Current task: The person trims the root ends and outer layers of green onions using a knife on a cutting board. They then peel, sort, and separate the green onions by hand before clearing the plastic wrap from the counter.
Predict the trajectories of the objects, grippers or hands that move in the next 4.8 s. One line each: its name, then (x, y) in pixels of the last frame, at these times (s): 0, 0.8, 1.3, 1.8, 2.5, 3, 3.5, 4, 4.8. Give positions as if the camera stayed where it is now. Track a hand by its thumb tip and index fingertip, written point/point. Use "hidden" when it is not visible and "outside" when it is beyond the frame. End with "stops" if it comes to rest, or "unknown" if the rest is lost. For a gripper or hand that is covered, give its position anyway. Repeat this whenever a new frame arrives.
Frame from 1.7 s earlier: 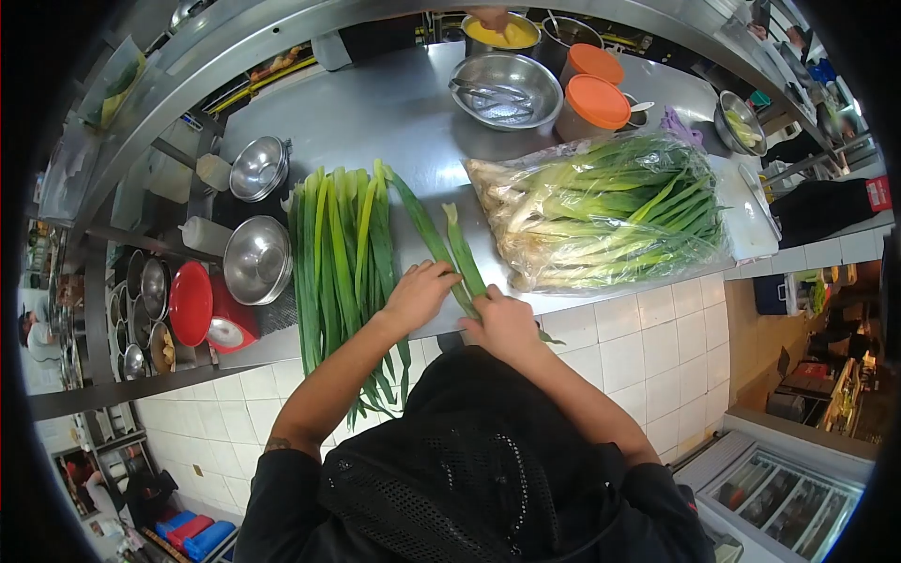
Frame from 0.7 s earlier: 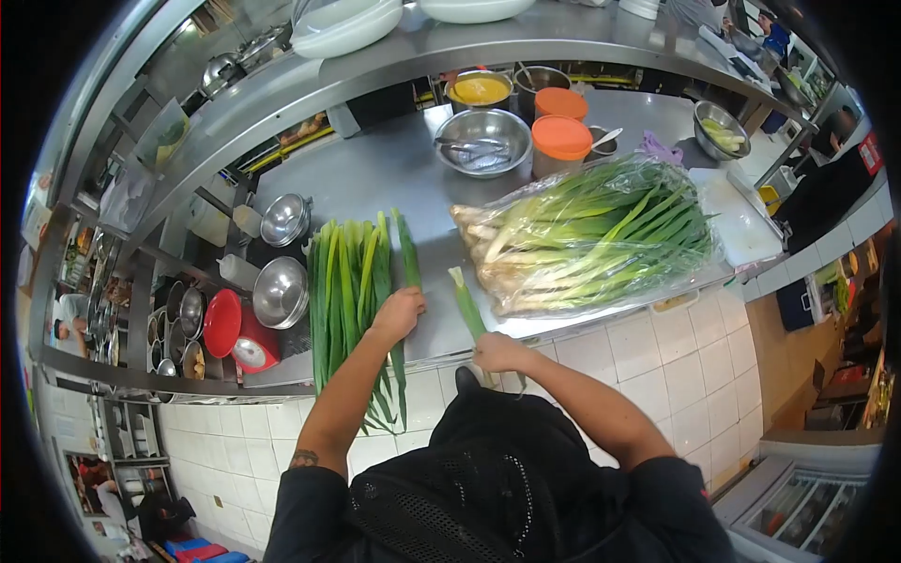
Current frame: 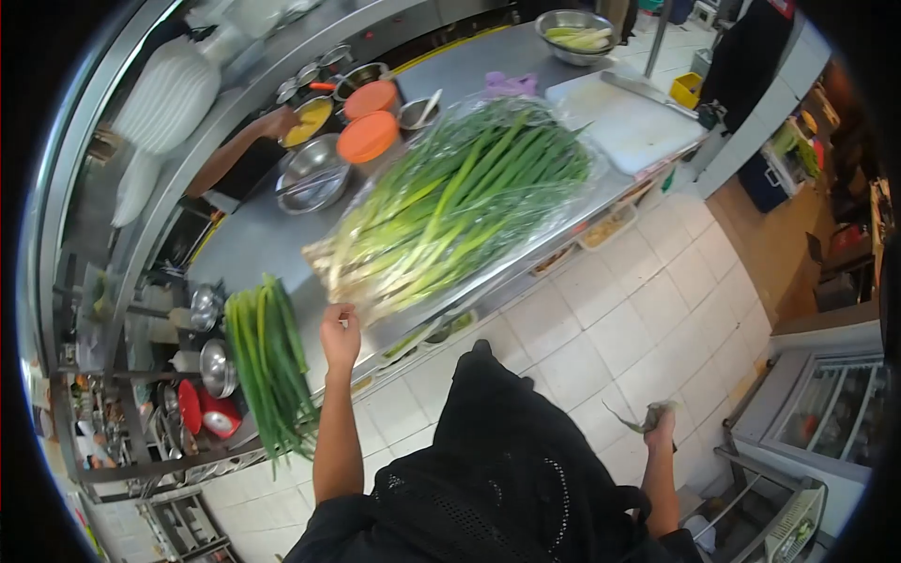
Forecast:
loose green onion outer leaf: (643, 421) (673, 398) (714, 163) hidden hidden hidden hidden hidden hidden
bunch of whole green onions: hidden hidden hidden hidden (448, 270) (448, 270) (434, 262) (407, 207) (499, 242)
left hand: (348, 314)/(348, 308) (694, 134)/(698, 132) (699, 131)/(701, 130) (664, 94)/(661, 88) (453, 223)/(425, 228) (471, 288)/(455, 302) (483, 269)/(454, 265) (488, 298)/(474, 324) (468, 240)/(468, 222)
right hand: (659, 401)/(657, 407) (684, 392)/(682, 393) (722, 160)/(720, 160) (666, 149)/(663, 154) (682, 154)/(676, 159) (481, 216)/(436, 193) (486, 225)/(424, 221) (484, 151)/(435, 166) (608, 170)/(559, 161)

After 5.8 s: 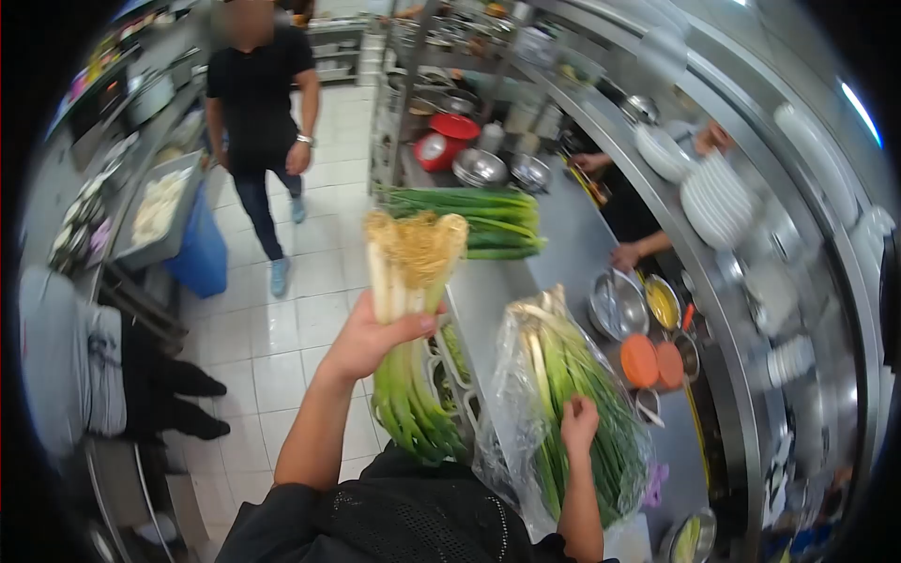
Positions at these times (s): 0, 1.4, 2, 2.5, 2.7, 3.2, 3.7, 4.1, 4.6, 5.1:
bunch of whole green onions: (408, 345) (402, 318) (287, 316) (252, 285) (310, 271) (396, 245) (589, 465) outside (671, 456) (603, 526)
thick whole green onion: (566, 394) (669, 396) hidden hidden hidden hidden hidden hidden hidden hidden
single whole green onion: hidden hidden (615, 473) (555, 435) (594, 430) (743, 510) hidden hidden hidden hidden
left hand: (429, 321)/(436, 297) (533, 305)/(514, 267) (352, 275)/(347, 200) (241, 232)/(259, 143) (392, 242)/(407, 165) (601, 288)/(616, 205) unknown
right hand: (565, 405)/(570, 400) (674, 430)/(667, 402) (565, 384)/(576, 365) (536, 407)/(543, 396) (575, 412)/(584, 399) (727, 519)/(751, 500) unknown

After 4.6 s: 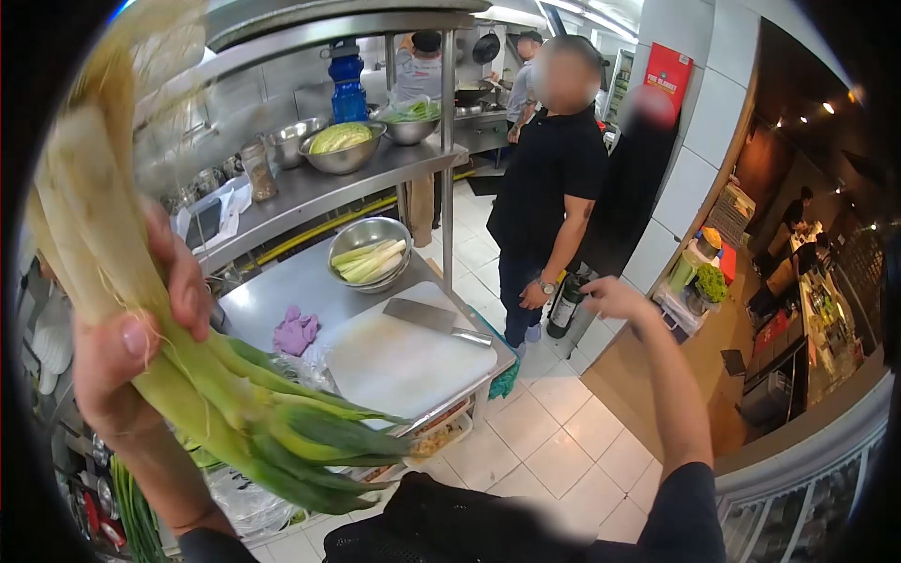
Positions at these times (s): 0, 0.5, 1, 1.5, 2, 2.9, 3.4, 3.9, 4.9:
bunch of whole green onions: (190, 380) (336, 326) (391, 349) (476, 335) hidden hidden (402, 346) (404, 349) (403, 305)
left hand: (135, 313)/(172, 218) (421, 284)/(419, 259) (466, 340)/(460, 328) (474, 336)/(467, 323) (476, 323)/(470, 309) (469, 323)/(461, 309) (467, 340)/(459, 327) (460, 338)/(457, 328) (447, 297)/(441, 281)
right hand: (582, 308)/(578, 295) (466, 349)/(465, 333) (678, 146)/(686, 162) (641, 144)/(633, 135) (649, 149)/(642, 132) (687, 180)/(684, 150) (677, 152)/(675, 132) (661, 110)/(662, 98) (502, 310)/(501, 306)

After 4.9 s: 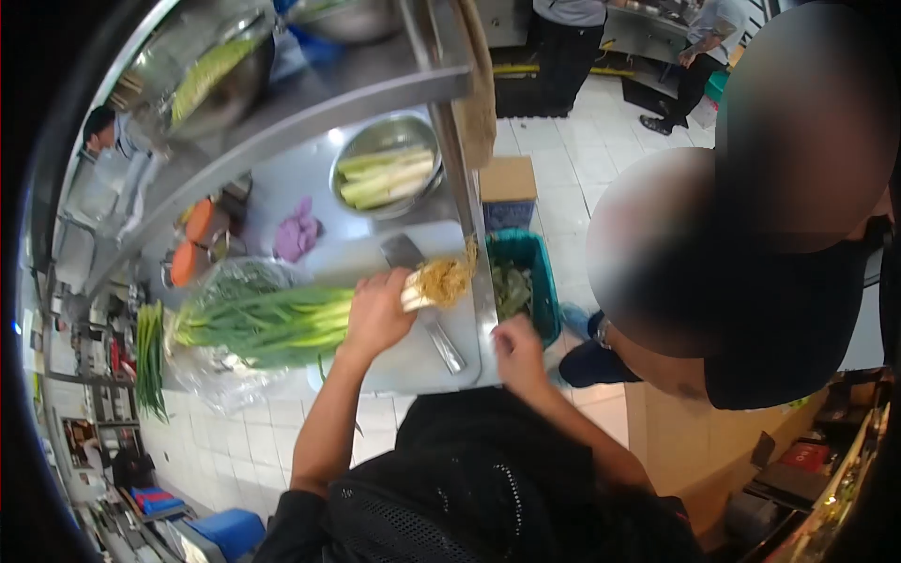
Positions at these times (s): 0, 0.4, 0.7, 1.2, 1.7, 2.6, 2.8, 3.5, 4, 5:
bunch of whole green onions: (324, 315) (286, 325) (290, 319) (313, 326) (336, 322) (320, 321) (313, 320) outside outside (325, 315)
steel cleaver: (421, 300) (411, 297) (421, 300) (458, 289) (468, 311) (478, 314) (475, 300) (474, 302) (484, 354) (497, 295)
left hand: (409, 304)/(409, 279) (381, 318)/(384, 281) (352, 301)/(365, 267) (395, 323)/(397, 297) (412, 319)/(411, 301) (406, 314)/(404, 296) (406, 313)/(403, 293) outside/(343, 500) (833, 436)/(766, 371) (401, 319)/(399, 298)
right hand: (497, 341)/(497, 336) (426, 353)/(430, 335) (429, 352)/(423, 321) (458, 347)/(469, 322) (463, 365)/(476, 340) (488, 370)/(493, 346) (495, 360)/(492, 328) (497, 339)/(488, 313) (506, 339)/(494, 317) (517, 352)/(517, 317)

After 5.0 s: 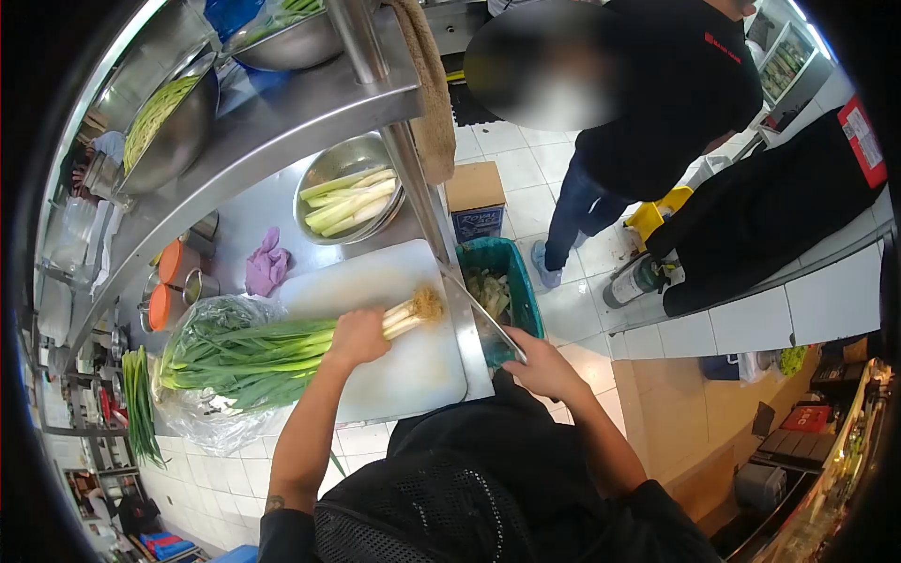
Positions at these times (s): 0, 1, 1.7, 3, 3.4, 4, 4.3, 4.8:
bunch of whole green onions: (307, 346) (364, 326) (363, 326) (358, 314) (337, 331) (331, 313) (318, 319) (312, 326)
steel cleaver: (479, 307) (497, 292) (501, 319) (523, 300) (523, 336) (482, 343) stops
left hand: (384, 342)/(379, 321) (451, 324)/(446, 292) (451, 317)/(452, 294) (423, 346)/(424, 280) (402, 340)/(409, 304) (364, 324)/(366, 286) (346, 327)/(348, 285) (338, 339)/(342, 295)
right hand: (506, 363)/(502, 328) (508, 351)/(514, 332) (513, 369)/(523, 356) (520, 342)/(529, 341) (525, 383)/(528, 373) (500, 403)/(505, 393) (491, 388)/(493, 381) (491, 397)/(498, 388)

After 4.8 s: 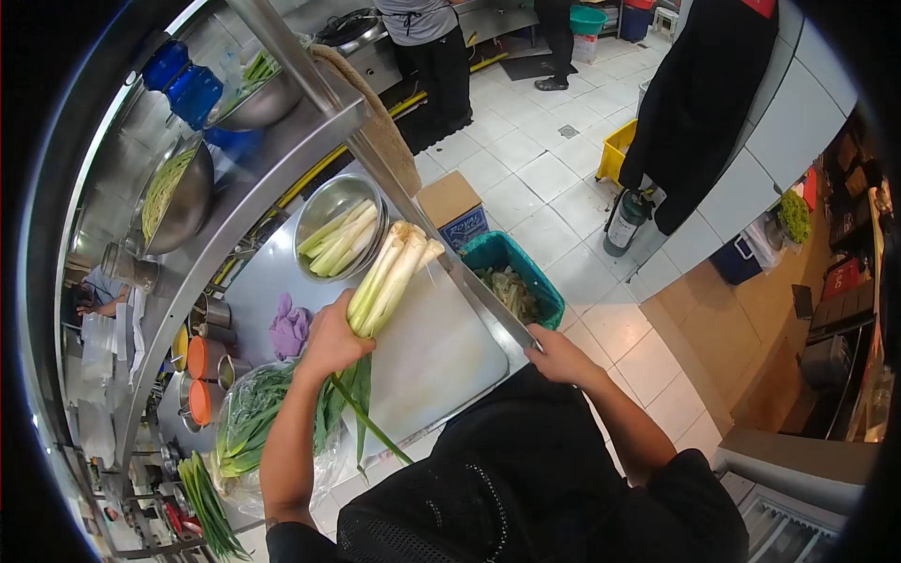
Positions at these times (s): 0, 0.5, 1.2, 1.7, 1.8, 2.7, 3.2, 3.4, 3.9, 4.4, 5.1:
bunch of whole green onions: (345, 345) (349, 367) (363, 373) (367, 380) (367, 380) (379, 402) (359, 399) (350, 398) (339, 410) stops
steel cleaver: (496, 307) (522, 290) (478, 312) (393, 347) (383, 348) (374, 348) (383, 335) (375, 327) (508, 401) (458, 369) (410, 311)
bunch of cut white onion stalks: hidden hidden hidden hidden hidden hidden (438, 313) (438, 313) (440, 318) (420, 306) (357, 266)
left hand: (371, 340)/(362, 302) (385, 355)/(381, 326) (376, 402)/(361, 332) (382, 395)/(364, 339) (383, 394)/(366, 345) (385, 394)/(375, 375) (388, 400)/(368, 360) (377, 381)/(361, 341) (450, 328)/(416, 278) (435, 332)/(404, 278) (324, 260)/(329, 241)
right hand: (528, 349)/(531, 340) (531, 335)/(535, 322) (490, 361)/(489, 341) (418, 393)/(421, 373) (408, 391)/(409, 371) (399, 391)/(409, 382) (419, 377)/(422, 367) (417, 369)/(419, 358) (534, 422)/(539, 429) (463, 377)/(463, 376) (430, 357)/(431, 345)

